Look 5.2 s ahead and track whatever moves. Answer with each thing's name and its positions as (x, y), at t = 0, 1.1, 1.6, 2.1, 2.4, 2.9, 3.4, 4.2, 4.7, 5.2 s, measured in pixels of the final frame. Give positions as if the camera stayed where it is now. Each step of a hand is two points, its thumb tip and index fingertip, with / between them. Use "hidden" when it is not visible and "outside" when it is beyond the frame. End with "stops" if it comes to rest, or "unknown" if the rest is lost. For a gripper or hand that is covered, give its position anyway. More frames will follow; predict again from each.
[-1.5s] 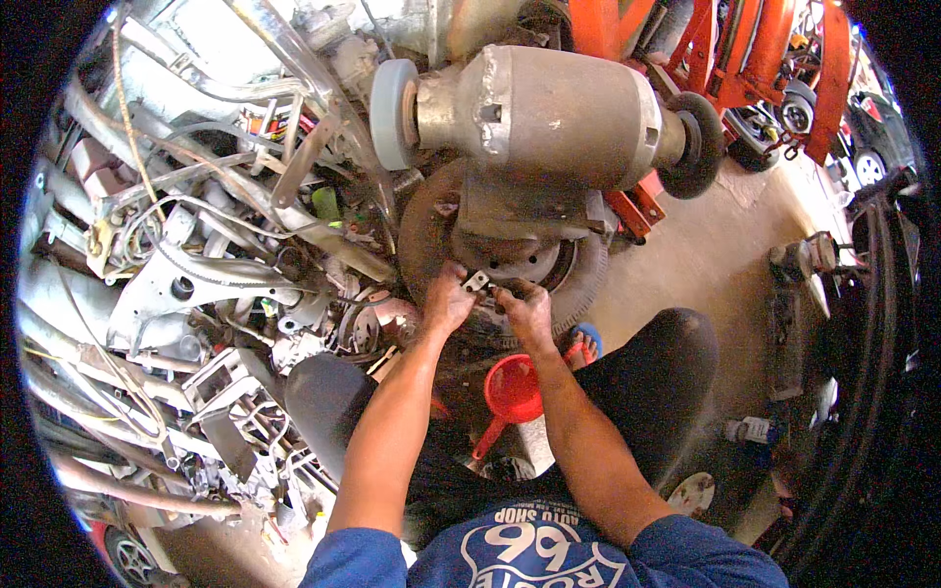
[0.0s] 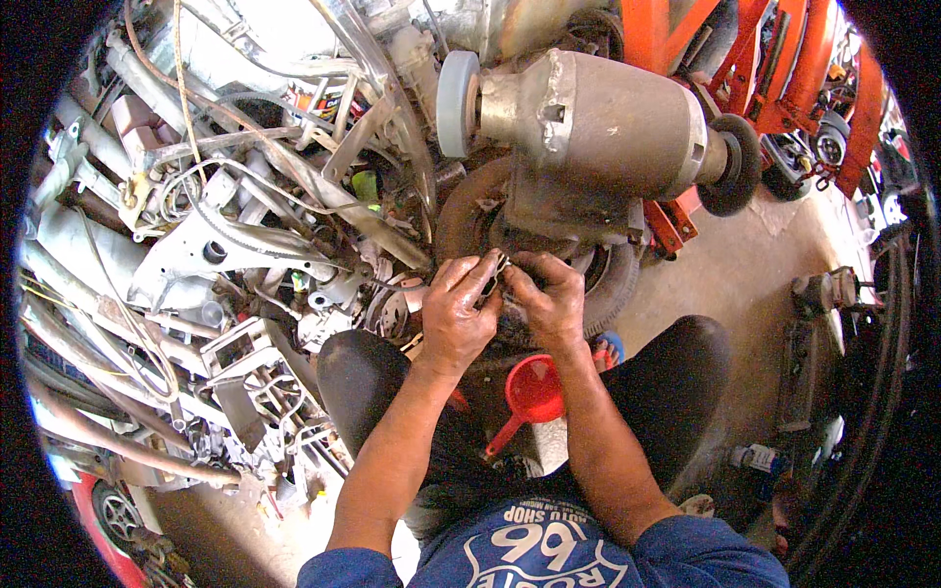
metal hinge bracket with holes: (490, 278) (480, 260) (486, 261) (509, 302) (505, 301) (487, 290) stops
small metal bushing: (504, 269) (492, 257) (507, 248) (517, 251) (509, 249) (491, 204) (466, 176) (467, 164) stops
left hand: (493, 287)/(494, 251) (481, 278)/(471, 250) (492, 275)/(484, 260) (508, 301)/(506, 292) (503, 295)/(500, 287) (483, 212)/(484, 205) (455, 181)/(460, 177) (461, 172)/(464, 169) stops
right hand: (511, 272)/(514, 262) (494, 266)/(502, 256) (512, 257)/(508, 248) (516, 258)/(519, 247) (510, 257)/(512, 244) (498, 210)/(500, 203) (468, 176)/(472, 175) stops

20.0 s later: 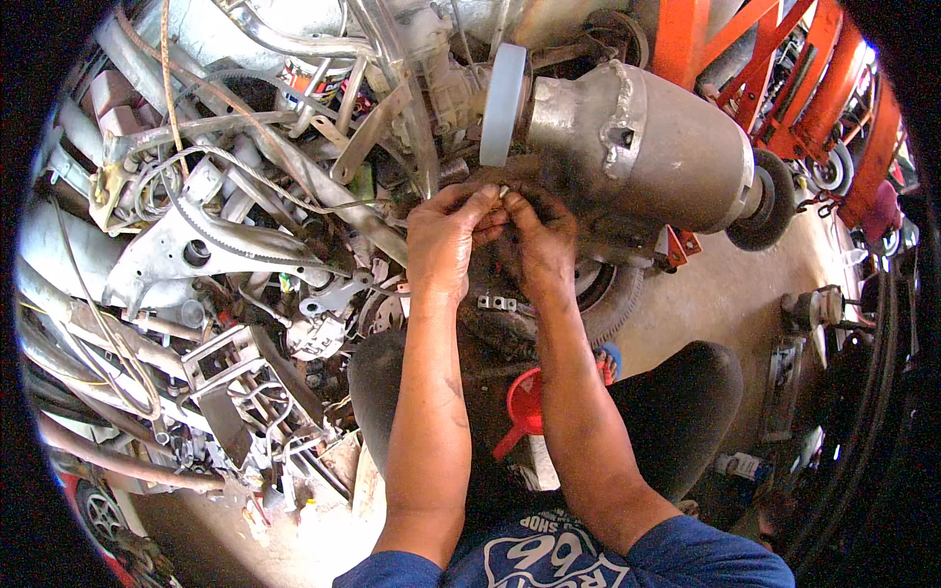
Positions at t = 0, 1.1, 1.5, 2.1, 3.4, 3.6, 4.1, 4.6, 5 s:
metal hinge bracket with holes: (497, 303) (497, 303) (497, 303) (497, 303) (503, 290) (511, 311) (538, 323) (537, 326) (559, 334)
small metal bushing: (503, 191) (493, 188) (497, 178) (498, 171) (535, 298) (515, 302) (532, 297) (535, 296) (546, 306)
left hand: (492, 191)/(492, 188) (485, 190)/(485, 178) (489, 187)/(493, 176) (488, 186)/(491, 174) (495, 301)/(480, 278) (508, 318)/(501, 291) (519, 329)/(510, 290) (520, 328)/(515, 289) (532, 330)/(524, 295)
right hand: (505, 198)/(509, 190) (502, 197)/(501, 188) (505, 188)/(510, 179) (507, 178)/(507, 171) (546, 304)/(553, 294) (524, 312)/(534, 302) (541, 306)/(550, 294) (543, 306)/(550, 294) (550, 316)/(556, 300)

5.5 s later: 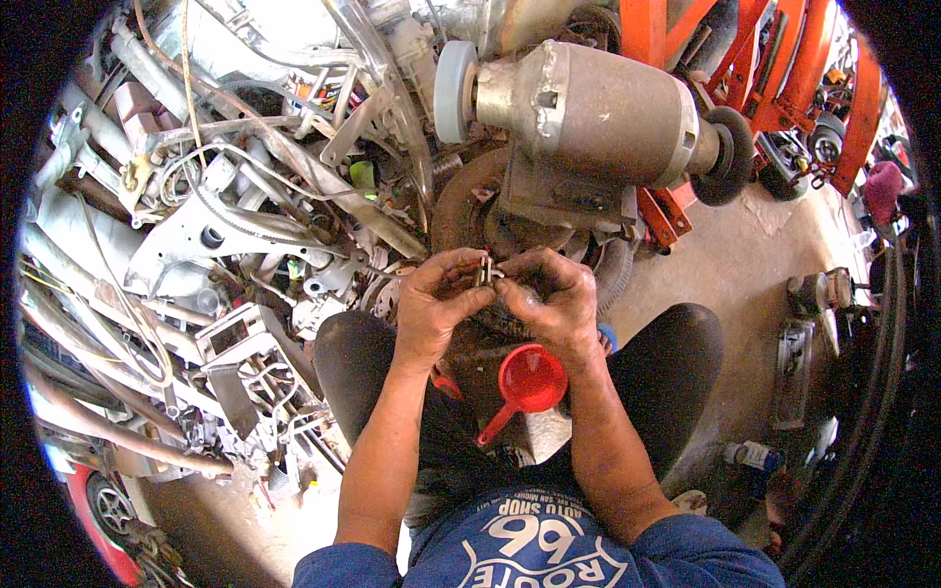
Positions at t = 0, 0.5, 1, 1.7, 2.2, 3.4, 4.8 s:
metal hinge bracket with holes: (484, 272) (476, 279) (464, 284) (466, 273) (455, 283) hidden (474, 267)
small metal bushing: (497, 273) (489, 283) (492, 276) (484, 266) (479, 271) (550, 248) (463, 171)
left hand: (492, 294)/(479, 256) (486, 306)/(473, 265) (487, 302)/(473, 264) (474, 277)/(467, 249) (477, 277)/(460, 257) (501, 300)/(493, 287) (455, 171)/(456, 175)
right hand: (499, 283)/(506, 267) (494, 295)/(499, 281) (490, 283)/(486, 272) (491, 277)/(500, 269) (485, 279)/(495, 270) (551, 257)/(541, 237) (467, 181)/(470, 176)

